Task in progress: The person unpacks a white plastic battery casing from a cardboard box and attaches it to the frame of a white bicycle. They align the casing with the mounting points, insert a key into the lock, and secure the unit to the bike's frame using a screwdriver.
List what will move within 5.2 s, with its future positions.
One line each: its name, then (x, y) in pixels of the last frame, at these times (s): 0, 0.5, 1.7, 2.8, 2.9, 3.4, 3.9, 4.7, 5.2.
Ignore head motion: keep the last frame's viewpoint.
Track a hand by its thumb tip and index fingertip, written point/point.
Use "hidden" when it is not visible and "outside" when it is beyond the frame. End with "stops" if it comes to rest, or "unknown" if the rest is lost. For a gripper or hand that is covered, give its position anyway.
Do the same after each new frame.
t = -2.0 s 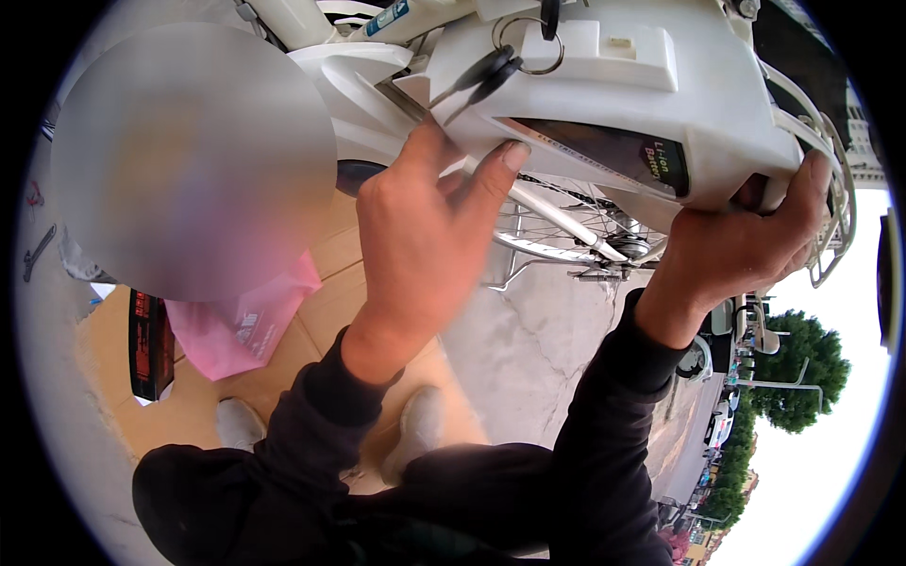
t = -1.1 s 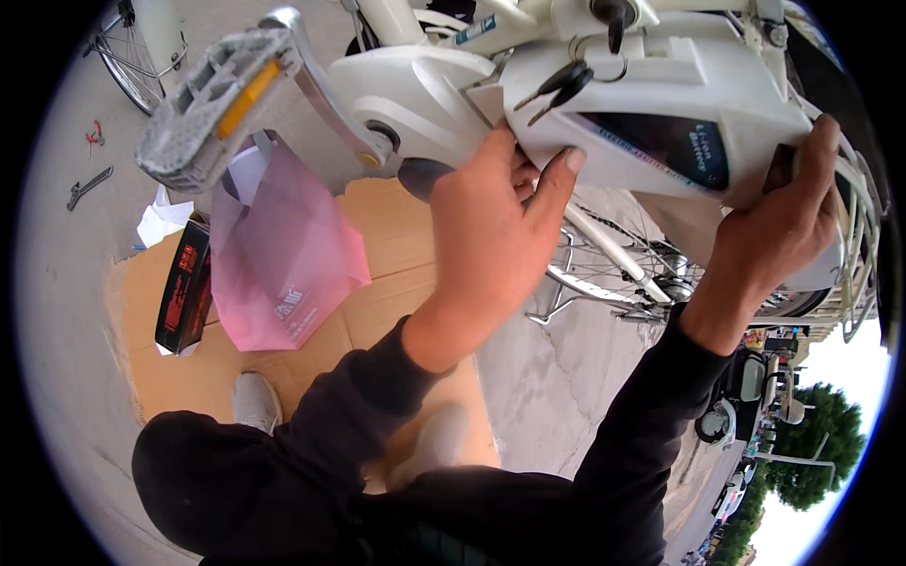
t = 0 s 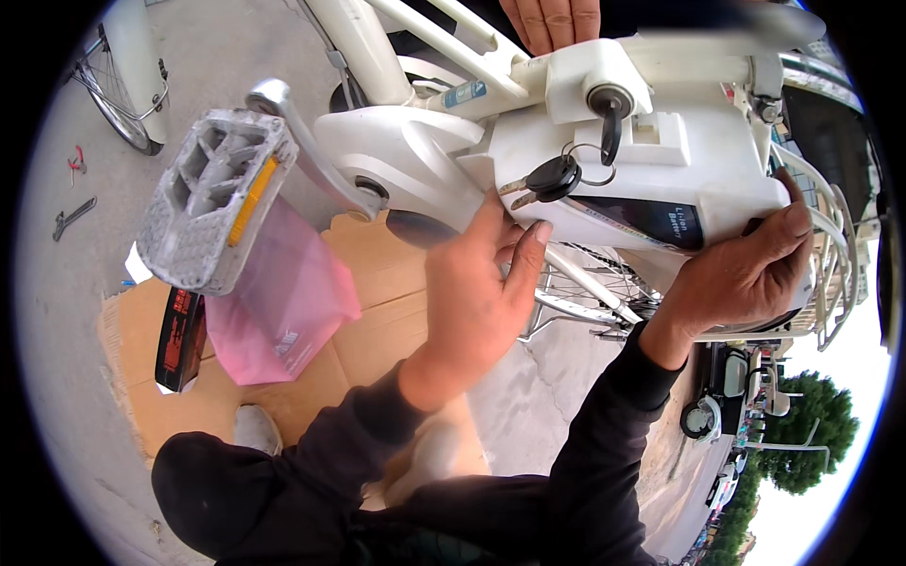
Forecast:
white plastic battery casing: (637, 177) (638, 174) (674, 166) (666, 168) (666, 164) (664, 162) (669, 166) (641, 174) (651, 173)
bunch of black-headed keys: (578, 164) (578, 164) (539, 116) (547, 112) (553, 106) (535, 125) (531, 111) (541, 99) (544, 107)
left hand: (543, 229)/(527, 196) (540, 228)/(521, 214) (571, 138)/(538, 124) (532, 135)/(503, 123) (520, 125)/(514, 113) (538, 142)/(571, 40) (527, 115)/(579, 29) (522, 93)/(582, 36) (531, 116)/(557, 43)
right hand: (808, 211)/(778, 171) (779, 175)/(776, 165) (706, 141)/(750, 158) (710, 140)/(749, 160) (710, 137)/(750, 158) (713, 143)/(743, 162) (715, 145)/(744, 161) (734, 163)/(747, 172) (704, 148)/(743, 171)

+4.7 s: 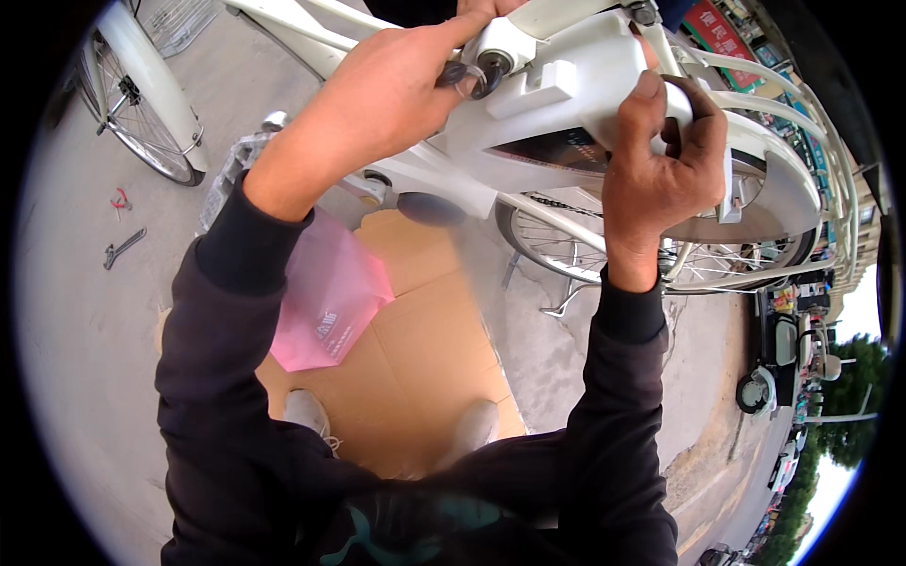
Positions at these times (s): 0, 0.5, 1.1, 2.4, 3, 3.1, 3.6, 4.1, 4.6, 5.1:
bunch of black-headed keys: (467, 78) (470, 82) (463, 83) (466, 105) stops
left hand: (453, 78)/(490, 21) (465, 93)/(470, 33) (466, 90)/(467, 22) (400, 106)/(397, 72) (506, 8)/(491, 41) (509, 7)/(492, 39) (498, 15)/(498, 25) (500, 14)/(496, 20) (518, 78)/(524, 4) (500, 106)/(519, 5)
right hand: (636, 72)/(666, 80) (602, 69)/(648, 76) (622, 46)/(653, 57) (674, 70)/(672, 95) (629, 54)/(651, 79) (628, 54)/(650, 80) (603, 70)/(640, 92) (596, 74)/(636, 98) (604, 72)/(641, 92) (615, 56)/(644, 77)

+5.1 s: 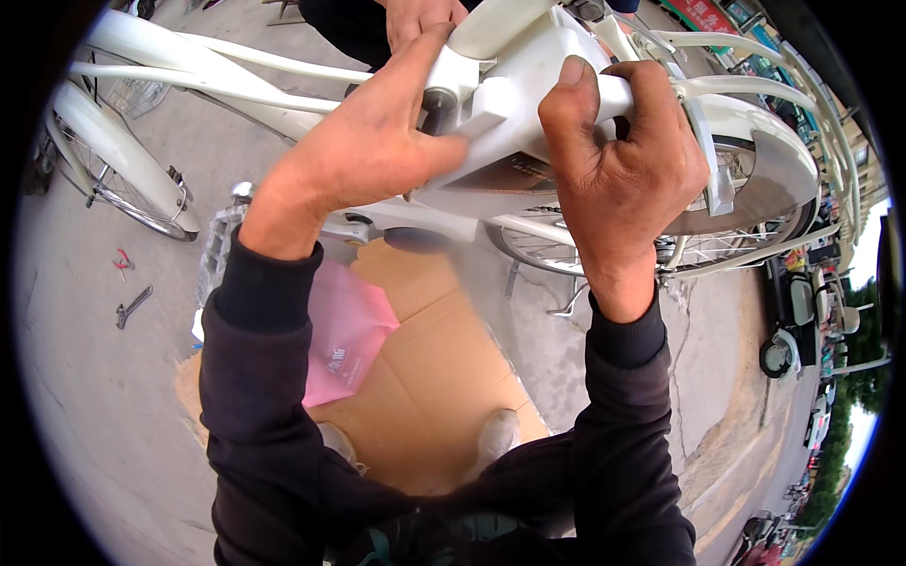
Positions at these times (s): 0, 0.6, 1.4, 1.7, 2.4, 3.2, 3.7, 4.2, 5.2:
white plastic battery casing: (512, 120) (579, 126) (539, 138) (489, 119) (477, 104) (484, 93) (478, 97) (477, 98) (491, 110)
left hand: (458, 141)/(462, 22) (557, 178)/(605, 20) (558, 123)/(565, 64) (542, 125)/(527, 44) (603, 109)/(594, 59) outside (637, 19)/outside (644, 12)/outside (629, 61)/outside
right hand: (569, 66)/(605, 81) (714, 150)/(704, 86) (465, 205)/(538, 174) (436, 213)/(434, 204) (388, 195)/(375, 193) (425, 178)/(405, 181) (421, 181)/(399, 181) (423, 188)/(402, 185) (437, 178)/(405, 169)

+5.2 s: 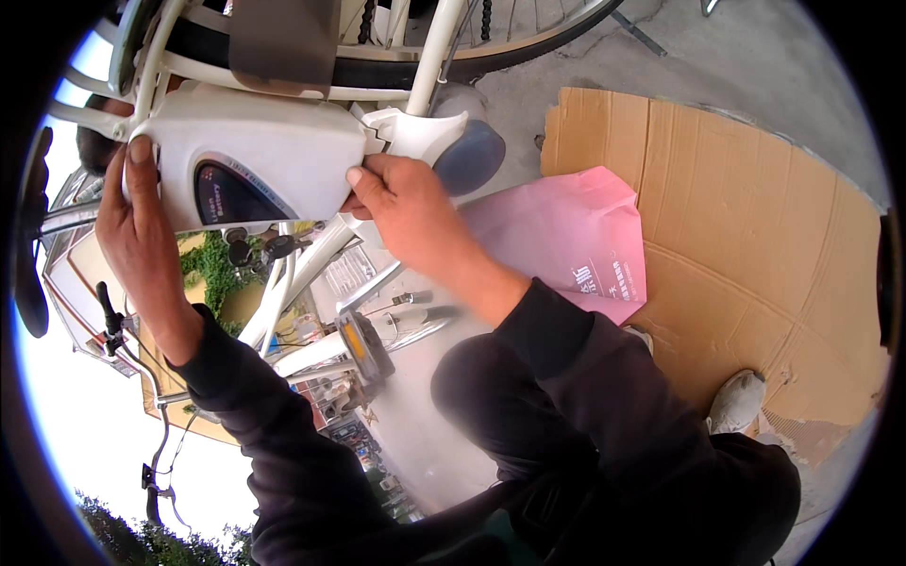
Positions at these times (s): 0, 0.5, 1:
white plastic battery casing: (255, 158) (313, 166) (306, 154)
right hand: (353, 167)/(350, 190) (336, 161)/(353, 130) (329, 174)/(364, 103)

